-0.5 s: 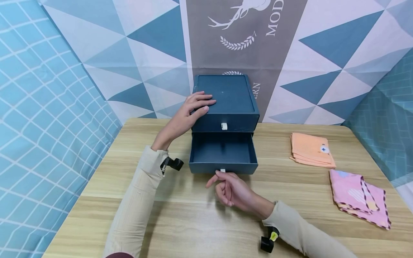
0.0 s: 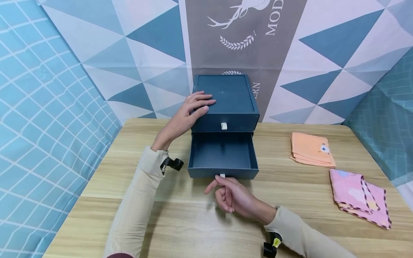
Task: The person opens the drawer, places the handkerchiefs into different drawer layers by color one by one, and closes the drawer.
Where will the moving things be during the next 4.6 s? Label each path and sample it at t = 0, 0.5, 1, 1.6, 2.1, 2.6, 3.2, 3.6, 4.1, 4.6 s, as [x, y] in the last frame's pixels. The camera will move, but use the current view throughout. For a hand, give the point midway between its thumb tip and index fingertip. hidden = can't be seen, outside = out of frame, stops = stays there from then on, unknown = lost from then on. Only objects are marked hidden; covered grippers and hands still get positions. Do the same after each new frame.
pink patterned handkerchief: [357, 196] [357, 196] [357, 196] [357, 196] [357, 196] [357, 196] [362, 184] [357, 184] [350, 187] [348, 188]
right hand: [207, 186] [216, 194] [247, 198] [287, 187] [323, 184] [339, 190] [344, 202] [348, 201] stops

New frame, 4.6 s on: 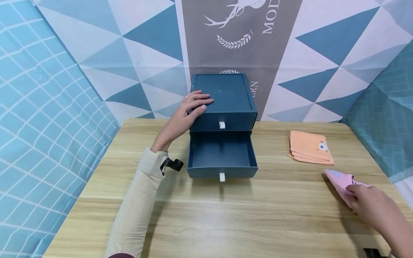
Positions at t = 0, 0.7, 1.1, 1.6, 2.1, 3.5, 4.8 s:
pink patterned handkerchief: [343, 185] [350, 185] [341, 183] [320, 179] [316, 171] [265, 132] [221, 147]
right hand: [348, 197] [374, 185] [364, 178] [344, 178] [342, 169] [287, 126] [231, 142]

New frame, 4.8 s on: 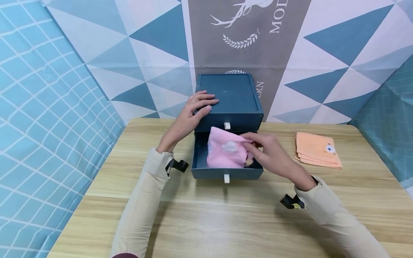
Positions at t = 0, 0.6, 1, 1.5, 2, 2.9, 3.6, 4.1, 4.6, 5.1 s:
pink patterned handkerchief: [227, 149] [225, 150] [223, 151] [223, 151] [221, 152] [220, 149] [216, 151] [220, 150] stops
right hand: [237, 143] [231, 139] [230, 141] [231, 143] [229, 147] [226, 144] [213, 155] [221, 158] [233, 186] [222, 209]

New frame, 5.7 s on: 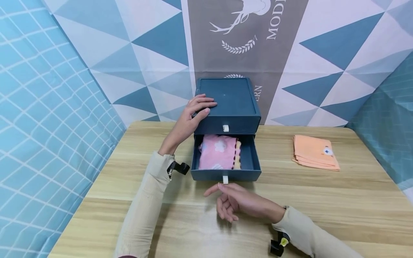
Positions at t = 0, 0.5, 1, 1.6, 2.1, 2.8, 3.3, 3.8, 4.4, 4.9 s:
dark blue drawer with white tab: [226, 172] [225, 172] [227, 168] [226, 164] [226, 161] [225, 155] [225, 150] [224, 144] stops
right hand: [207, 193] [208, 187] [209, 185] [207, 180] [208, 177] [208, 172] [209, 165] [208, 158] [209, 149] [211, 164]

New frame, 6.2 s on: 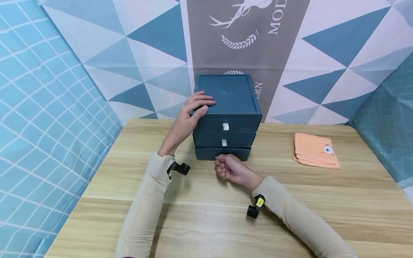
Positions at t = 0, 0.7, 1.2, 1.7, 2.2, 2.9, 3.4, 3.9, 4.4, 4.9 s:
dark blue drawer with white tab: [223, 152] [223, 156] [224, 160] [224, 164] [225, 170] [227, 176] stops
right hand: [213, 162] [213, 170] [211, 176] [212, 182] [211, 193] [212, 210] [210, 218] [249, 229] [286, 177] [311, 138]

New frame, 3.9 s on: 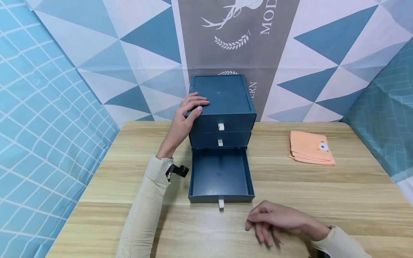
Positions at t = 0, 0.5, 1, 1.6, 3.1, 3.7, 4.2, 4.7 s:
orange handkerchief: [311, 148] [311, 148] [311, 148] [311, 148] [315, 147] [317, 143] [317, 139] [309, 139]
right hand: [246, 227] [281, 175] [305, 136] [315, 138] [330, 136] [335, 127] [333, 125] [325, 126]

